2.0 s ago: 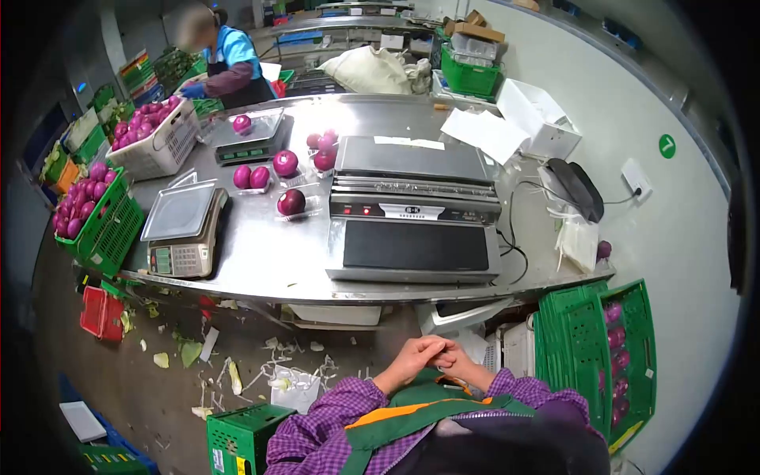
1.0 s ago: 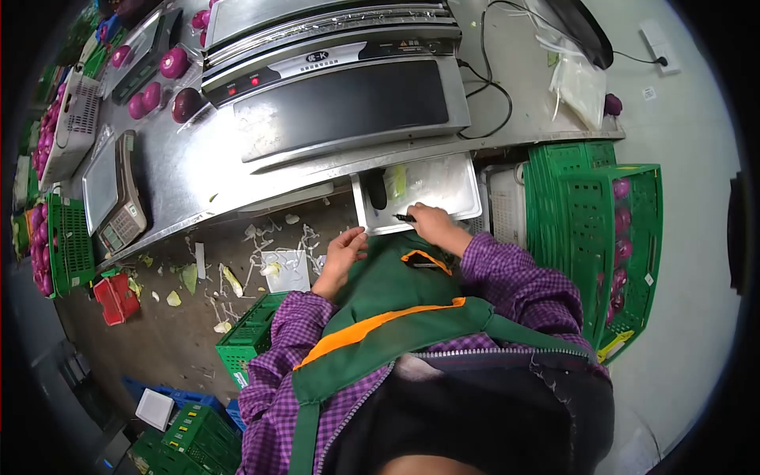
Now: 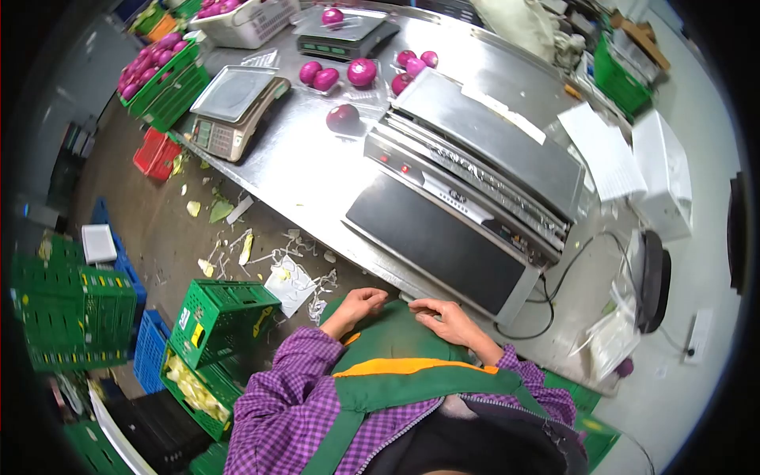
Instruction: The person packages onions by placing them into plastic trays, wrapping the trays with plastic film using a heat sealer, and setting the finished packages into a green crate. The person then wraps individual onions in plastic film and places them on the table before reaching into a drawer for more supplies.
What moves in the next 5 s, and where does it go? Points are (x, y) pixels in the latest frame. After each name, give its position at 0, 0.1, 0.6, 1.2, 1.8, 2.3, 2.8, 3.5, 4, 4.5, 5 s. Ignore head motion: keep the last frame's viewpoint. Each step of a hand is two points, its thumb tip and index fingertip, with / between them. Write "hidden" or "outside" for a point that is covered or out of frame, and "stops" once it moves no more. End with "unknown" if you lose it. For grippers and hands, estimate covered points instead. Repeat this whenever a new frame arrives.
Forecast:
clear tray with three red onions: (416, 62) (416, 62) (416, 62) (416, 62) (436, 36) (491, 94) (499, 125) (517, 142) (517, 142) (517, 142) (512, 149)
clear plastic wrapping film: (475, 178) (475, 178) (475, 178) (475, 178) (475, 178) (475, 178) (475, 178) (488, 191) (480, 192) (537, 105) (493, 172)
left hand: (383, 295)/(386, 296) (374, 287)/(378, 288) (342, 116)/(348, 121) (391, 51)/(391, 43) (414, 22)/(416, 20) (474, 105)/(475, 107) (472, 103)/(473, 103) (455, 121)/(450, 123) (427, 144)/(426, 131) (486, 13)/(500, 18) (501, 112)/(499, 125)
right hand: (421, 318)/(414, 306) (424, 305)/(414, 294) (438, 148)/(427, 140) (447, 63)/(451, 64) (461, 42)/(462, 41) (499, 79)/(495, 79) (532, 152)/(532, 148) (565, 201)/(566, 207) (553, 214)/(551, 212) (627, 104)/(620, 86) (550, 153)/(541, 158)

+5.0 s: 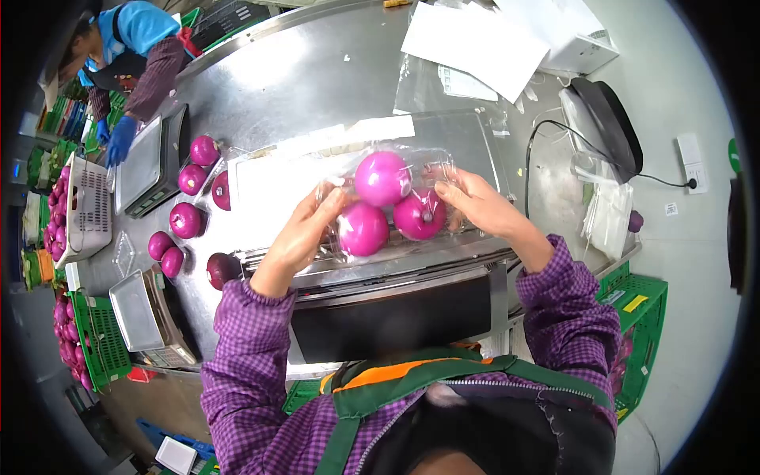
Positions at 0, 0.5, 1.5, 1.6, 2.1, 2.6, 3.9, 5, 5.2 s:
clear tray with three red onions: (387, 207) (404, 330) (403, 362) (412, 377) (471, 411) (582, 375) (623, 340) hidden hidden
clear plastic wrapping film: (387, 226) (397, 268) (391, 236) stops
left hand: (337, 189)/(349, 183) (366, 318)/(384, 320) (405, 366)/(407, 357) (409, 378)/(413, 367) (431, 417)/(447, 384) (564, 408)/(569, 381) (526, 353)/(524, 336) (198, 184)/(180, 179) (200, 172)/(183, 170)
right hand: (438, 181)/(428, 180) (445, 324)/(438, 318) (414, 366)/(405, 362) (414, 377)/(402, 373) (523, 384)/(490, 389) (605, 394)/(601, 372) (645, 339)/(649, 332) (196, 158)/(194, 129) (203, 158)/(205, 128)

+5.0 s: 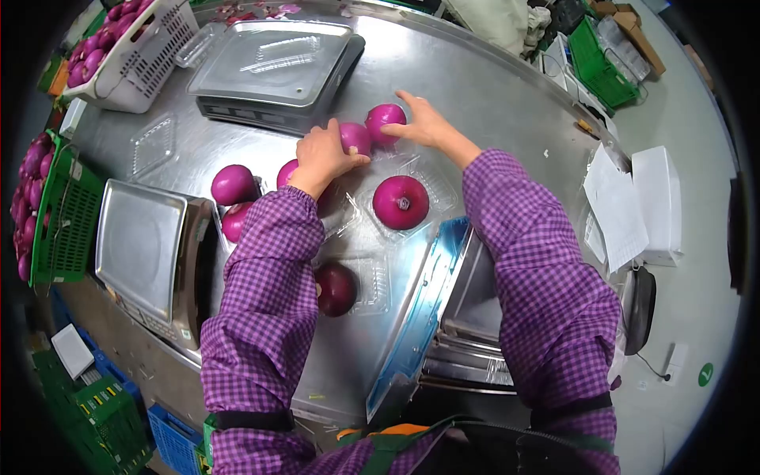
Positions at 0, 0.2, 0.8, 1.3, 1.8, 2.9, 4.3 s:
clear tray with two red onions: (369, 132) (378, 126) (599, 288) (603, 352) (607, 359) (607, 359) (548, 431)
clear plastic wrapping film: (475, 362) (475, 362) (475, 362) (475, 362) (513, 336) (507, 346) (483, 357)
left hand: (364, 162)/(334, 131) (374, 149)/(344, 122) (576, 310)/(571, 254) (573, 364)/(577, 328) (513, 372)/(509, 357) (518, 399)/(516, 366) (516, 399)/(504, 400)
right hand: (384, 129)/(398, 92) (388, 135)/(402, 99) (596, 306)/(622, 259) (596, 356)/(617, 320) (582, 375)/(589, 372) (596, 380)/(595, 376) (571, 409)/(540, 415)

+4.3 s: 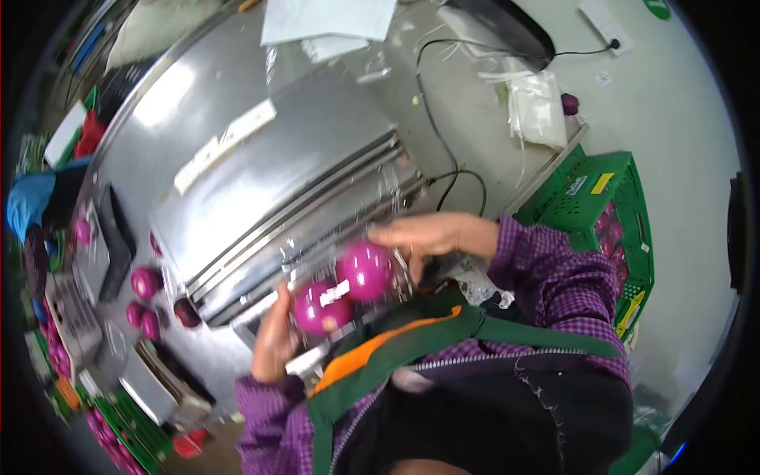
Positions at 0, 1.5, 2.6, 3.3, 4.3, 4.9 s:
clear tray with two red onions: (343, 289) (409, 370) (484, 198) hidden hidden (486, 196)
clear tray with one large red onion: (157, 242) (157, 242) (157, 242) (163, 246) (227, 181) (263, 171)
clear plastic wrapping film: (327, 243) (296, 215) (296, 215) (296, 215) (296, 215) (306, 204)
left hand: (278, 284)/(308, 281) (387, 363)/(375, 331) (356, 299)/(357, 281) (170, 262)/(163, 262) (210, 224)/(192, 206) (233, 284)/(219, 282)
right hand: (371, 232)/(366, 263) (418, 338)/(413, 338) (511, 161)/(505, 156) (154, 257)/(140, 237) (221, 211)/(208, 152) (373, 186)/(391, 173)

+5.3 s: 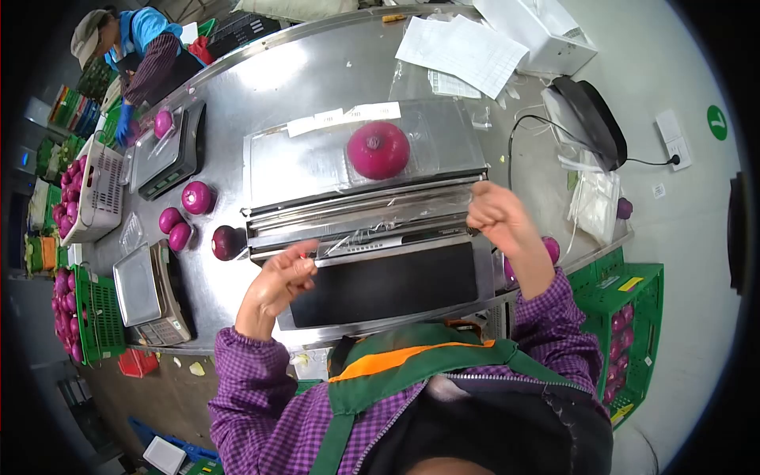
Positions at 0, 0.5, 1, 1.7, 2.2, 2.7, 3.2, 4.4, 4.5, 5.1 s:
clear tray with one large red onion: (379, 151) (379, 151) (379, 151) (379, 151) (379, 151) (381, 164) (402, 289) (397, 332) (398, 334) (432, 362)
clear plastic wrapping film: (386, 228) (378, 218) (384, 215) (388, 230) (380, 147) (384, 202) (397, 258) (375, 205) stops
left hand: (310, 258)/(314, 241) (284, 226)/(278, 218) (293, 230)/(290, 211) (306, 247)/(292, 228) (222, 106)/(215, 102) (332, 144)/(342, 145) (353, 263)/(372, 279) (362, 335)/(365, 334) (387, 336)/(386, 332) (394, 361)/(410, 326)
right hand: (488, 193)/(477, 191) (473, 207)/(470, 187) (482, 184)/(481, 182) (479, 192)/(472, 188) (522, 48)/(504, 24) (430, 126)/(415, 129) (442, 250)/(437, 261) (438, 319)/(434, 325) (418, 323)/(414, 327) (433, 336)/(429, 341)

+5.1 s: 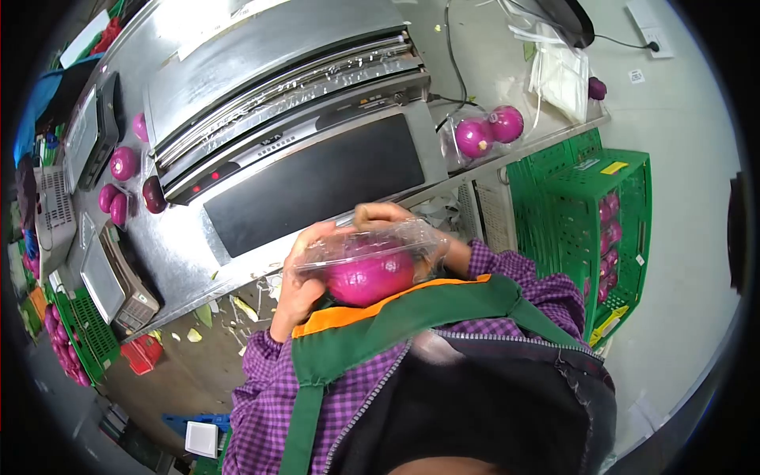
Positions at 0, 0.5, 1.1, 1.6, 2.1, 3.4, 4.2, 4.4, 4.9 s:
clear tray with one large red onion: (369, 266) (441, 164) (453, 74) hidden hidden (417, 30) (417, 30) (417, 30) hidden
clear tray with one dark red onion: (154, 195) (154, 195) (154, 195) (154, 195) (159, 200) (270, 39) stops
clear plastic wrapping film: (291, 95) (291, 95) (291, 95) (291, 95) (291, 95) (291, 95) (296, 117) (304, 121) (285, 48)
left hand: (301, 272)/(327, 223) (388, 160)/(412, 156) (397, 182)/(395, 170) (157, 234)/(156, 232) (159, 228)/(160, 223) (199, 100)/(202, 91) (194, 166)/(187, 149) (182, 182)/(201, 164) (214, 11)/(222, 21)
right hand: (364, 231)/(363, 239) (492, 138)/(468, 132) (479, 59)/(476, 59) (390, 12)/(383, 11) (155, 239)/(137, 209) (274, 51)/(283, 1) (375, 53)/(371, 50) (379, 25)/(366, 23) outside

